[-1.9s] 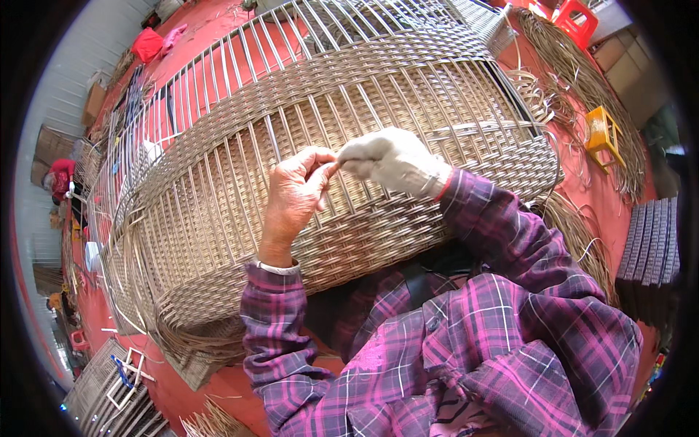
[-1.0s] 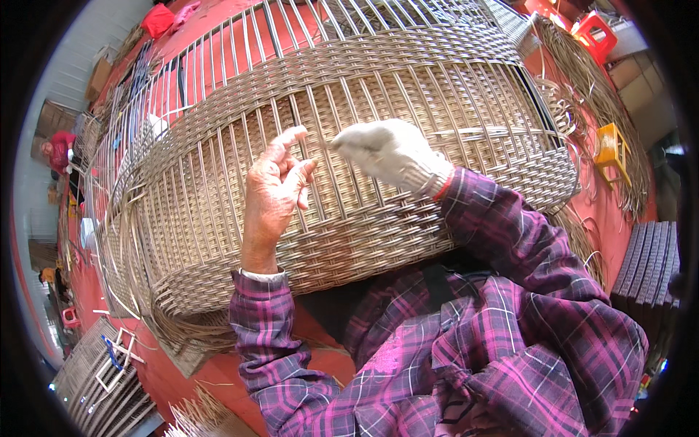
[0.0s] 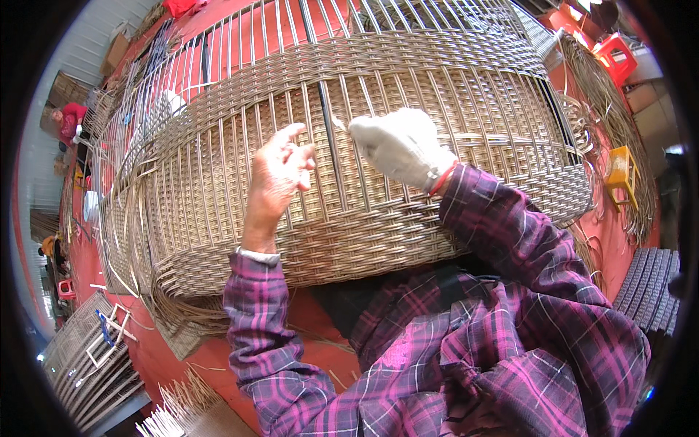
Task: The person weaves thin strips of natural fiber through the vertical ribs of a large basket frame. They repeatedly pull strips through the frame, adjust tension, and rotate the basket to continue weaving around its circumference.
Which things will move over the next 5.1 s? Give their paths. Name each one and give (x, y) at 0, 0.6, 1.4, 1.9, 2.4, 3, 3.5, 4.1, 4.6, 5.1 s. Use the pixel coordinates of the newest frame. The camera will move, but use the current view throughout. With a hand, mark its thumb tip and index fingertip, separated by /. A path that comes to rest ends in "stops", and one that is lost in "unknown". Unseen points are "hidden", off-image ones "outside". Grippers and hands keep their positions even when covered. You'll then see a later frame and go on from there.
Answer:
long tan weaving strip: (343, 127) (343, 149) (302, 164) (261, 174) (276, 175) (220, 195) (250, 182) (198, 212) (229, 188) (221, 203)
left hand: (309, 147)/(301, 126) (345, 155)/(344, 162) (293, 150)/(296, 140) (240, 181)/(240, 189) (268, 166)/(274, 158) (203, 206)/(204, 211) (249, 182)/(251, 173) (193, 218)/(189, 220) (225, 188)/(233, 186) (202, 212)/(201, 218)
right hand: (360, 142)/(358, 146) (351, 142)/(349, 140) (320, 158)/(324, 157) (281, 158)/(267, 138) (290, 175)/(291, 176) (238, 186)/(223, 175) (265, 180)/(264, 180) (207, 202)/(199, 196) (245, 192)/(246, 189) (217, 184)/(204, 167)

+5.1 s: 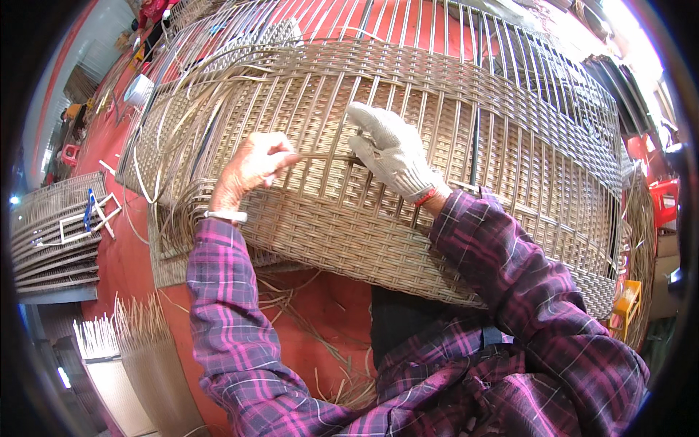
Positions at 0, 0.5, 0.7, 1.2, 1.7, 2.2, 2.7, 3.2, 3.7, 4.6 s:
long tan weaving strip: (325, 156) (312, 122) (307, 151) (282, 148) (265, 102) (275, 141) (234, 127) (254, 141) (251, 136) (246, 149)
left hand: (301, 154)/(293, 160) (296, 148)/(289, 130) (311, 150)/(309, 146) (250, 147)/(243, 153) (252, 137)/(241, 110) (277, 142)/(271, 153) (209, 131)/(204, 139) (244, 145)/(242, 134) (226, 141)/(216, 153) (134, 162)/(137, 154)
right hand: (347, 137)/(343, 112) (321, 141)/(319, 139) (316, 155)/(318, 155) (318, 149)/(309, 120) (270, 121)/(273, 122) (280, 139)/(281, 140) (240, 134)/(233, 114) (265, 141)/(269, 141) (269, 155)/(261, 128) (396, 258)/(380, 214)

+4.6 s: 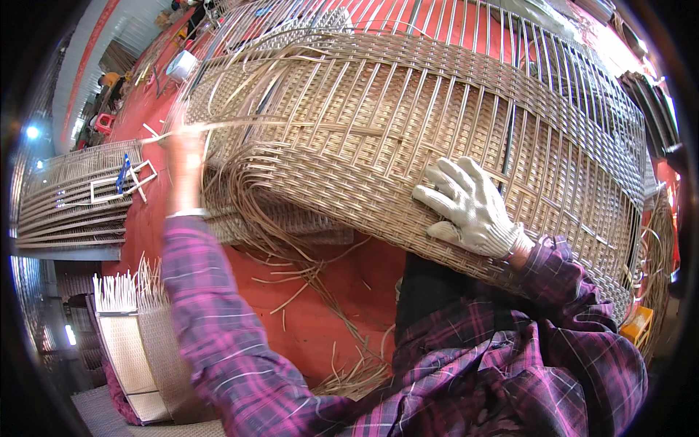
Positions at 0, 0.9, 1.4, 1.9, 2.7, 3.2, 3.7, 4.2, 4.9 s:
long tan weaving strip: (295, 125) (350, 105) (420, 164) (420, 185) (538, 206) (595, 225) (623, 232) stops
long tan weaving strip: hidden hidden hidden hidden (625, 258) (625, 258) (630, 270) (625, 271) (641, 278)
left hand: (189, 121)/(191, 115) (284, 97)/(287, 94) (240, 117)/(248, 106) (175, 146)/(177, 138) (334, 131)/(333, 120) (539, 195)/(552, 192) (576, 243)/(587, 238) (582, 237)/(588, 232) (578, 234)/(590, 235)
right hand: (431, 229)/(422, 187) (396, 109)/(400, 107) (411, 219)/(401, 184) (449, 263)/(447, 230) (628, 266)/(629, 261) (631, 206)/(628, 211) (614, 296)/(611, 288) (606, 302)/(605, 297) (628, 314)/(628, 307)

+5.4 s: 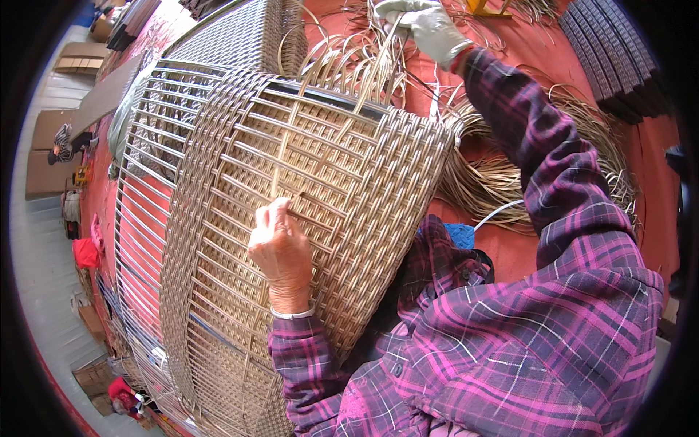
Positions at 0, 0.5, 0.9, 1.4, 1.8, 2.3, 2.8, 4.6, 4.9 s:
long tan weaving strip: (333, 147) (329, 137) (318, 146) (309, 153) (292, 213) (274, 304) (278, 337) (253, 404) (259, 372)
left hand: (284, 214)/(285, 199) (275, 215)/(275, 193) (275, 213)/(276, 192) (282, 209)/(273, 193) (276, 287)/(261, 286) (285, 373)/(273, 366) (283, 349)/(270, 342) (259, 430)/(253, 429) (258, 426)/(255, 424)
right hand: outside (435, 80)/(438, 83) (384, 47)/(373, 47) outside/(348, 0) (375, 80)/(376, 78) (373, 103)/(360, 94) (347, 206)/(346, 189) (392, 66)/(375, 53) (407, 66)/(392, 51)

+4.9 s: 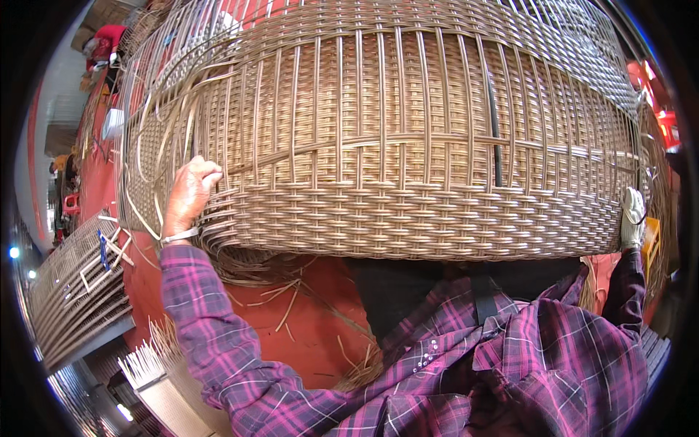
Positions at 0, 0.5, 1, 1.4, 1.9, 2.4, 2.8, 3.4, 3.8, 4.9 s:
long tan weaving strip: (399, 135) (399, 135) (399, 135) (399, 135) (399, 135) (399, 135) (398, 152) (342, 131) (330, 135) (449, 84)
long tan weaving strip: (382, 143) (382, 156) (429, 164) (445, 139) (425, 146) (400, 147) (408, 157) (344, 149) (333, 152) (421, 151)
left hand: (216, 176)/(215, 171) (193, 145)/(193, 145) (138, 174)/(138, 157) (242, 181)/(244, 174) (224, 175)/(226, 162) (225, 151)/(224, 137) (174, 196)/(174, 200) (259, 170)/(250, 173) (262, 185)/(256, 190) (280, 180)/(268, 191)
right hand: (630, 208)/(633, 195) (635, 219)/(638, 207) (631, 209)/(632, 197) (621, 191)/(622, 183) (621, 197)/(621, 190) (617, 199)/(617, 194) (615, 198)/(615, 192) (501, 73)/(487, 54) (262, 174)/(265, 166) (479, 192)/(470, 134)

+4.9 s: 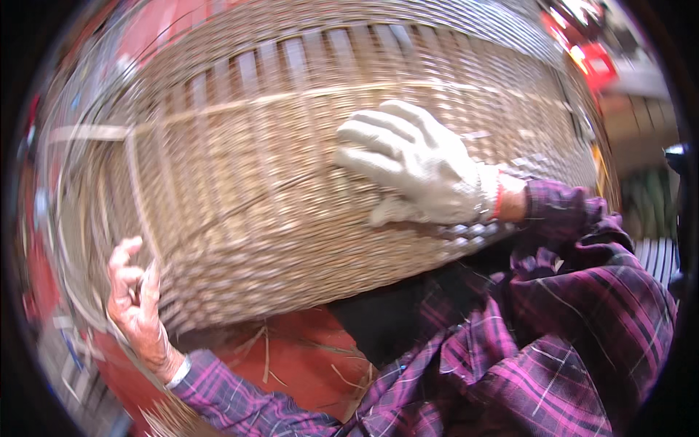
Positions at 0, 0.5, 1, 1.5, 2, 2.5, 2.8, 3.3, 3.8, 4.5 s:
long tan weaving strip: (284, 186) (307, 177) (358, 155) (420, 136) (471, 135) (352, 146) (314, 166) (326, 179) (436, 123) (479, 139)
left hand: (154, 269)/(150, 284) (98, 250)/(110, 254) (97, 251)/(114, 259) (101, 242)/(114, 249) (105, 220)/(117, 218) (110, 231)/(117, 212) (109, 229)/(119, 232) (116, 245)/(123, 250) (213, 160)/(210, 123) (445, 181)/(447, 148)
right hand: (364, 215)/(330, 149) (394, 210)/(386, 141) (522, 130)/(523, 108) (528, 125)/(529, 122) (541, 142)/(554, 120) (488, 192)/(498, 137) (403, 282)/(371, 207) (415, 261)/(385, 184) (491, 166)/(511, 110) (540, 162)/(553, 136)

